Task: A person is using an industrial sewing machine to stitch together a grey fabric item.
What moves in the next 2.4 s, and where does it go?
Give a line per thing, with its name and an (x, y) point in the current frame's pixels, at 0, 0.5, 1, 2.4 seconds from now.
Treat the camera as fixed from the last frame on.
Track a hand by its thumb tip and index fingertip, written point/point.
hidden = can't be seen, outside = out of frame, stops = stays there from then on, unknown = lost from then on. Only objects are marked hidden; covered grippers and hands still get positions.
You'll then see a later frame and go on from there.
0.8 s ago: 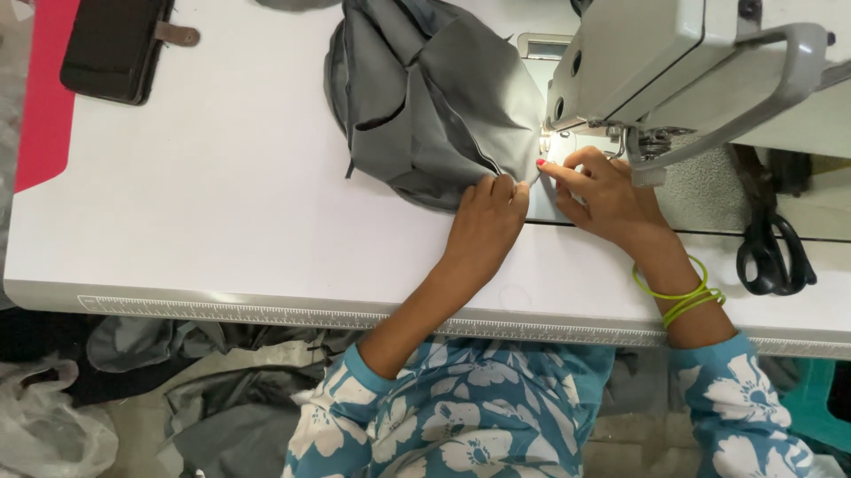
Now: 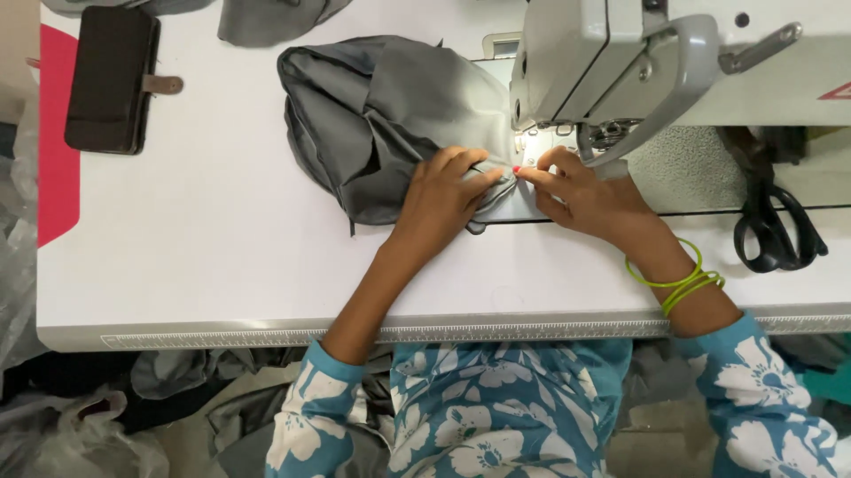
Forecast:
grey fabric item: (399, 130) (390, 140) (385, 138) (393, 98)
left hand: (484, 193)/(499, 171) (501, 194)/(501, 165) (505, 182)/(501, 148) (499, 123)/(492, 89)
right hand: (539, 189)/(521, 171) (536, 185)/(522, 163) (540, 175)/(529, 150) (533, 239)/(530, 212)

